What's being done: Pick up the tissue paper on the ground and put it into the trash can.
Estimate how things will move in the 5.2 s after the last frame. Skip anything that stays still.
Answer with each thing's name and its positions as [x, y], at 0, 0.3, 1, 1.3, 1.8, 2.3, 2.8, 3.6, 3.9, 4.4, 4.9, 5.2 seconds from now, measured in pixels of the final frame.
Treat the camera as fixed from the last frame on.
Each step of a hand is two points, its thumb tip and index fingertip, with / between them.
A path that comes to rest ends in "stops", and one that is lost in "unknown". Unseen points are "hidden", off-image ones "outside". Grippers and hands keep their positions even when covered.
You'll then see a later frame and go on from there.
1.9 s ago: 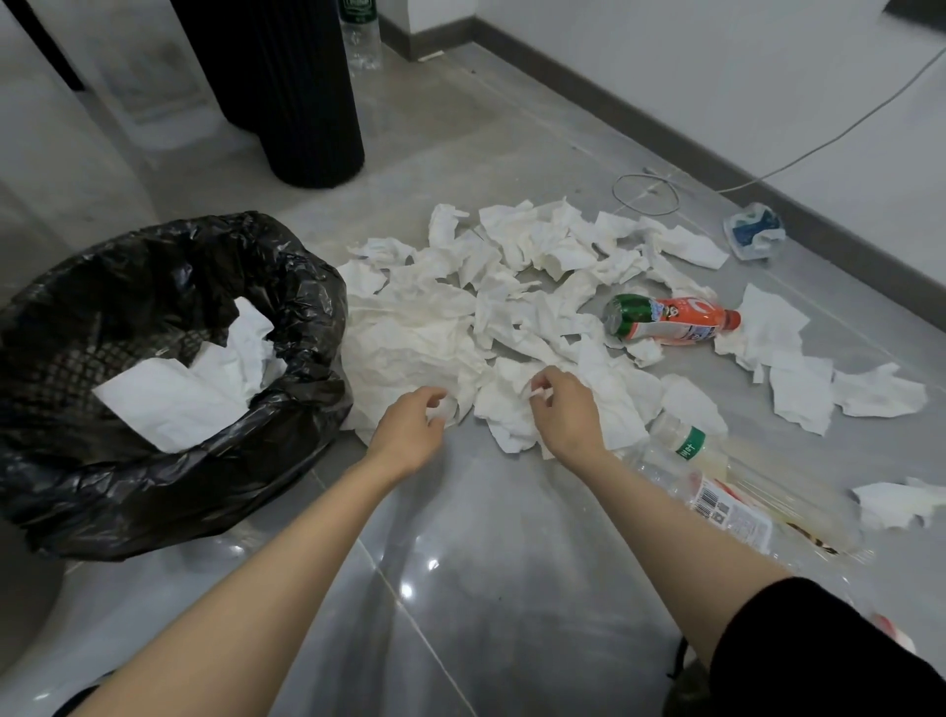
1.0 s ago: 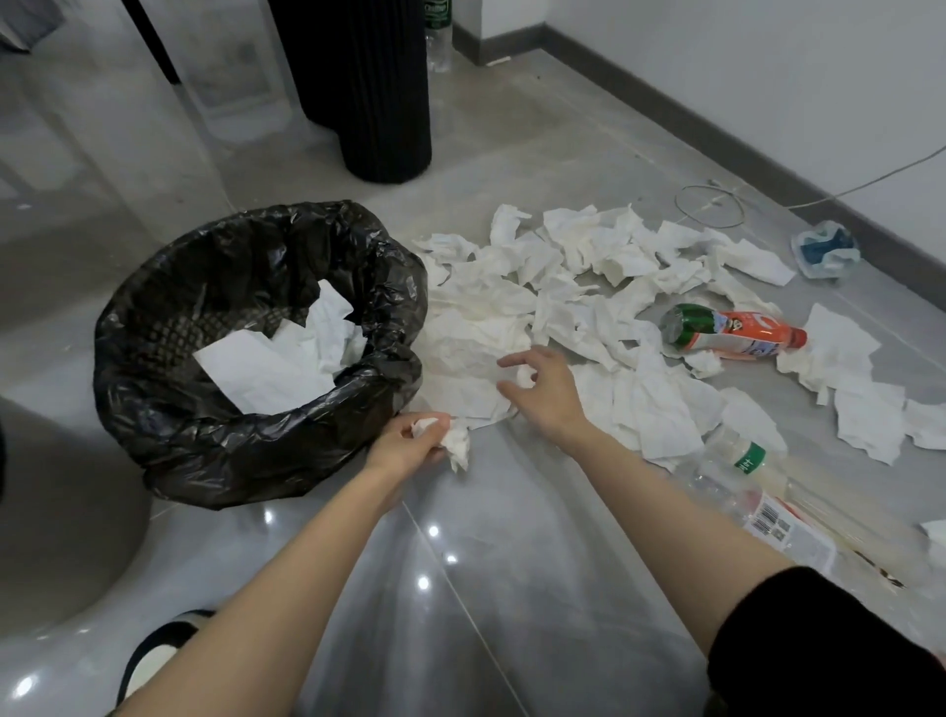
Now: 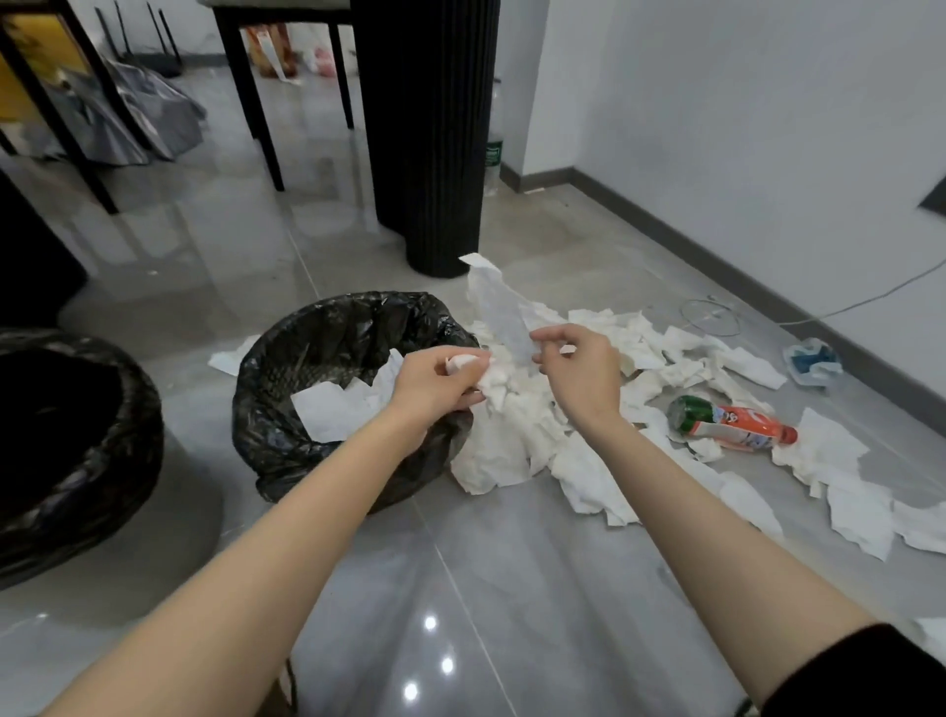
small crumpled white tissue: [476, 371] [360, 365] hidden hidden hidden hidden hidden hidden hidden hidden hidden hidden
thin white tissue sheet: [503, 308] [376, 320] [389, 374] [389, 374] [389, 374] [389, 374] [389, 374] [389, 374] [389, 374] [389, 374] [389, 374] hidden
wrinkled white tissue: [587, 480] [587, 480] [587, 480] [587, 480] [587, 480] [579, 478] [569, 484] [500, 487] [495, 489] [524, 452] [391, 345] [339, 371]
narrow crumpled white tissue: hidden hidden hidden hidden hidden hidden hidden [582, 485] [575, 477] [590, 399] [456, 318] [371, 353]
left hand: [483, 360]/[488, 354] [346, 349]/[352, 340] [437, 356]/[439, 328] [531, 398]/[544, 383] [530, 474]/[534, 457] [521, 470]/[528, 454] [550, 512]/[547, 445] [499, 490]/[490, 465] [484, 471]/[488, 487] [505, 445]/[536, 436] [357, 351]/[391, 322] [328, 373]/[332, 331]
right hand: [552, 342]/[529, 335] [434, 334]/[411, 329] [521, 368]/[500, 353] [588, 428]/[577, 410] [584, 506]/[572, 485] [608, 467]/[588, 459] [576, 475]/[582, 463] [582, 524]/[595, 473] [589, 474]/[587, 478] [594, 404]/[602, 398] [459, 326]/[464, 318] [383, 373]/[374, 347]

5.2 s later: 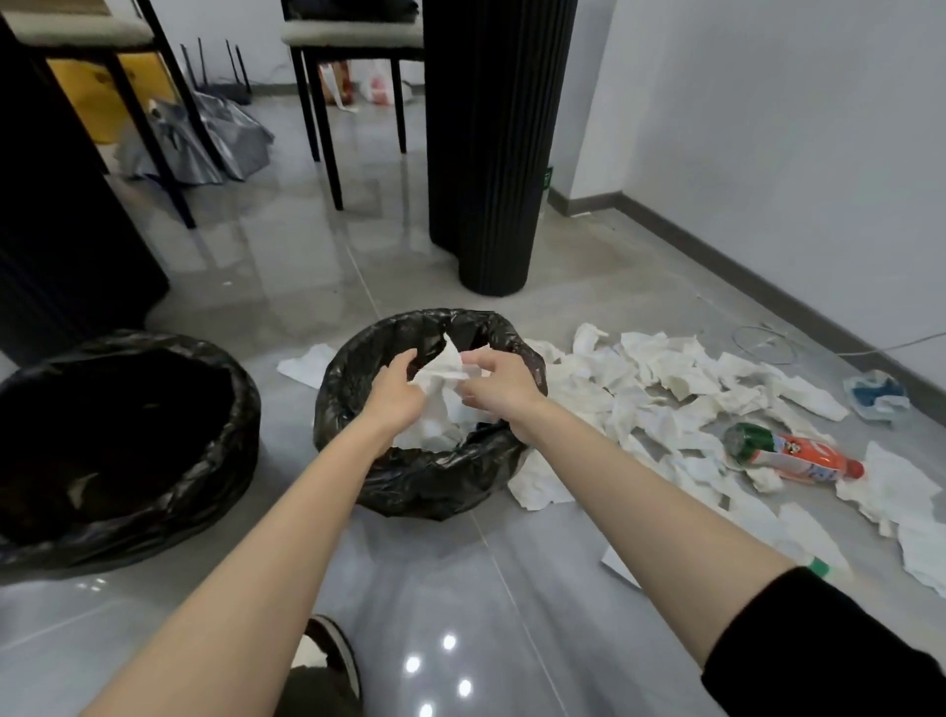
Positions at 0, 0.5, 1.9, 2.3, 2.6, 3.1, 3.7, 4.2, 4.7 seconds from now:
crumpled white tissue: hidden hidden [645, 542] [583, 492] [594, 537] [570, 551] [605, 487] [512, 363] [425, 405]
pointed white tissue piece: hidden hidden [744, 495] [744, 495] [703, 498] [687, 526] [743, 483] [638, 349] [457, 366]
left hand: [412, 385]/[414, 346] [505, 358]/[514, 323] [618, 540]/[617, 544] [587, 492]/[587, 494] [597, 566]/[581, 540] [551, 556]/[557, 534] [599, 483]/[600, 468] [506, 358]/[504, 349] [414, 391]/[415, 372]
right hand: [463, 387]/[454, 363] [585, 392]/[586, 371] [674, 546]/[675, 546] [671, 526]/[689, 495] [665, 520]/[667, 554] [664, 553]/[670, 541] [722, 481]/[718, 487] [608, 374]/[610, 372] [469, 382]/[464, 403]

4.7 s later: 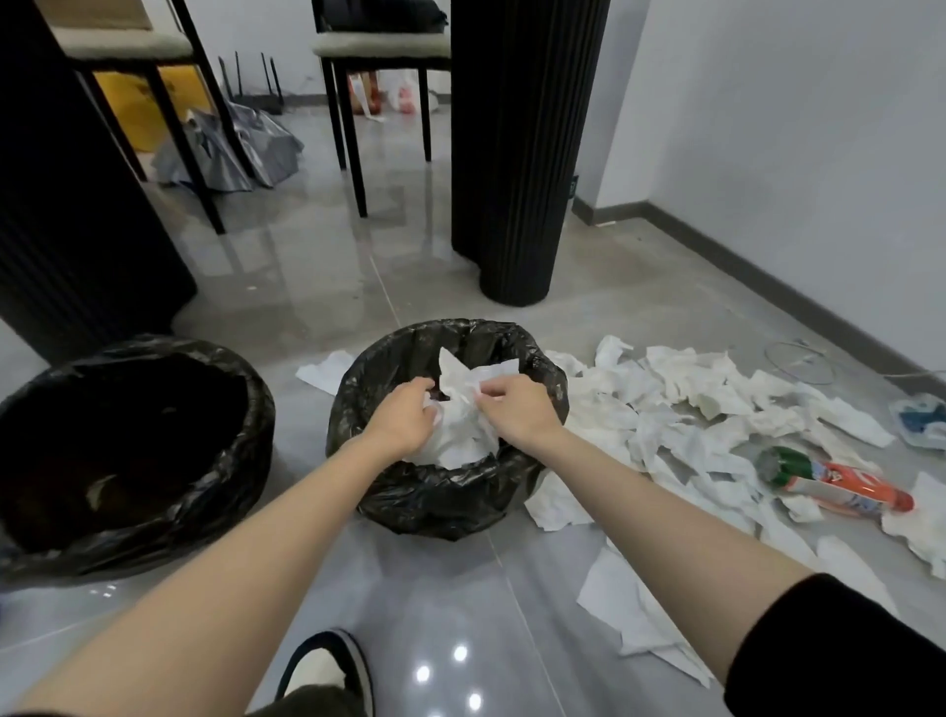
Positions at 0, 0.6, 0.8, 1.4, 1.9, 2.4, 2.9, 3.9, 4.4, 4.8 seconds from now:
creased white tissue: [695, 629] [695, 629] [695, 629] [695, 629] [695, 629] [695, 629] [653, 567] [591, 560] [582, 398] [442, 358]
twisted white tissue: [656, 601] [656, 601] [656, 601] [656, 601] [656, 601] [656, 601] [656, 601] [647, 592] [638, 388] [491, 360]
left hand: [429, 404]/[431, 384] [387, 398]/[383, 347] [389, 395]/[386, 345] [531, 374]/[530, 334] [626, 479]/[635, 453] [611, 601]/[621, 558] [627, 562]/[644, 564] [589, 559]/[586, 548] [585, 410]/[576, 404] [445, 374]/[434, 368]
right hand: [486, 397]/[480, 419] [439, 485]/[427, 449] [448, 469]/[428, 447] [618, 385]/[600, 371] [684, 553]/[682, 541] [674, 622]/[670, 605] [668, 563]/[676, 555] [672, 599]/[663, 570] [656, 416]/[660, 393] [498, 375]/[495, 355]

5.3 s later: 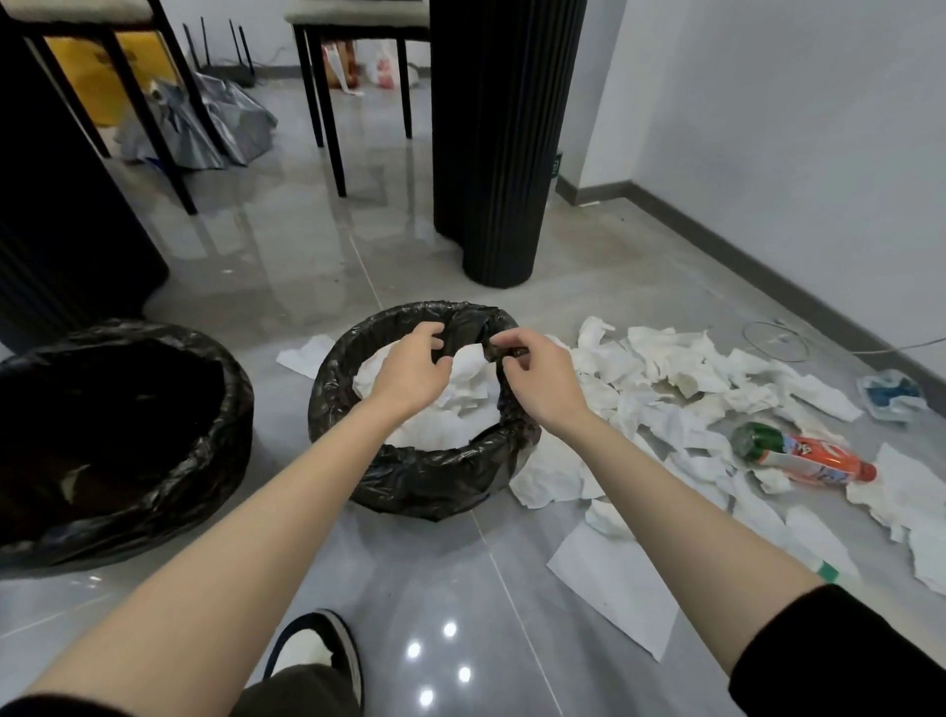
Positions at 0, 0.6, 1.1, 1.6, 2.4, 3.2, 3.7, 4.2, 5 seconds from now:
small folded white tissue: [608, 519] [608, 519] [609, 524] [607, 517] [562, 500] [589, 434] [456, 322] [391, 382] [414, 387]
flat square white tissue: [618, 585] [618, 585] [618, 585] [618, 585] [601, 566] [640, 449] [497, 339] [440, 393] [450, 410]
left hand: [447, 354]/[438, 320] [602, 446]/[608, 412] [570, 511]/[572, 489] [595, 514]/[598, 489] [547, 499]/[559, 493] [579, 450]/[616, 439] [413, 340]/[450, 323] [405, 420]/[425, 375] [430, 428]/[430, 389]
right hand: [515, 359]/[492, 341] [658, 465]/[644, 443] [643, 546]/[622, 541] [647, 534]/[632, 530] [598, 590]/[595, 538] [660, 459]/[650, 452] [496, 339]/[485, 348] [454, 397]/[457, 406] [475, 396]/[452, 393]

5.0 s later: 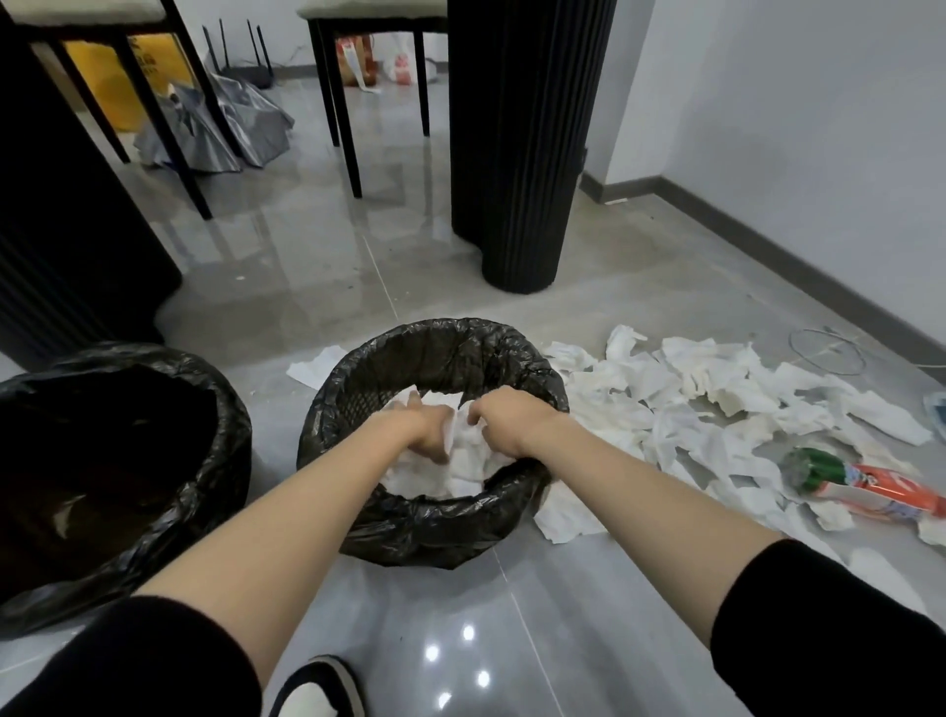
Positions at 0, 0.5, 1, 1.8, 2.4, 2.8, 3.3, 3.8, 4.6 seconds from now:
flat square white tissue: [467, 436] [447, 432] [427, 427] stops
small wadded white tissue: hidden hidden [658, 513] [658, 513] [644, 504] [672, 546] [612, 547] [545, 565] [581, 577]
flat rectangular white tissue: hidden hidden hidden hidden [611, 488] [611, 488] [611, 488] [589, 502] [658, 588]
left hand: [445, 456]/[445, 411] [571, 359]/[573, 330] [682, 462]/[684, 434] [596, 531]/[588, 508] [576, 522]/[574, 502] [659, 585]/[637, 498] [606, 560]/[595, 544] [534, 571]/[523, 552] [569, 580]/[559, 563]
right hand: [495, 422]/[470, 416] [670, 420]/[637, 405] [783, 528]/[747, 503] [698, 562]/[674, 540] [645, 555]/[620, 533] [683, 536]/[685, 524] [664, 552]/[653, 539] [605, 550]/[581, 526] [644, 640]/[618, 551]

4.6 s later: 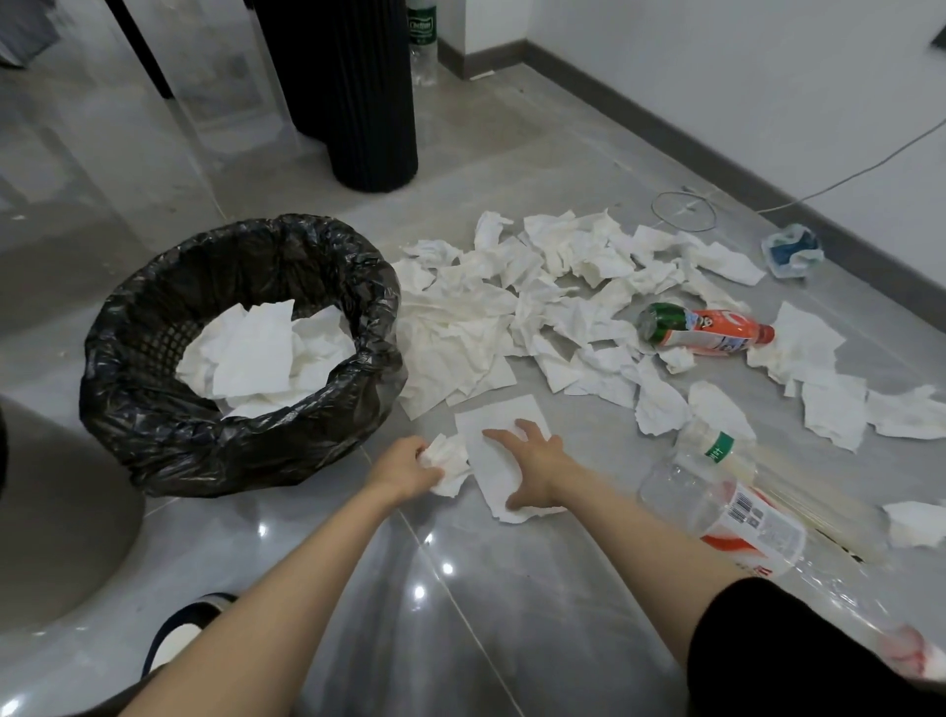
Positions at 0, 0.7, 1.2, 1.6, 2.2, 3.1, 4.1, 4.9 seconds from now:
small wadded white tissue: [446, 463] [464, 442] [400, 293] [207, 301] hidden hidden hidden hidden
flat rectangular white tissue: [506, 455] [538, 439] [501, 293] hidden hidden hidden hidden hidden
folded white tissue piece: hidden [553, 364] [553, 364] [553, 364] [553, 364] [553, 364] [550, 351] [533, 395]
left hand: [438, 468]/[430, 456] [453, 451]/[451, 435] [391, 315]/[385, 301] [197, 323]/[191, 327] [306, 274]/[311, 245] [477, 378]/[474, 358] [478, 379]/[480, 356] [519, 419]/[527, 364]
right hand: [513, 504]/[488, 432] [553, 441]/[537, 442] [526, 303]/[496, 267] [341, 200]/[341, 244] [434, 271]/[432, 271] [566, 385]/[553, 372] [555, 375]/[544, 373] [552, 413]/[561, 391]

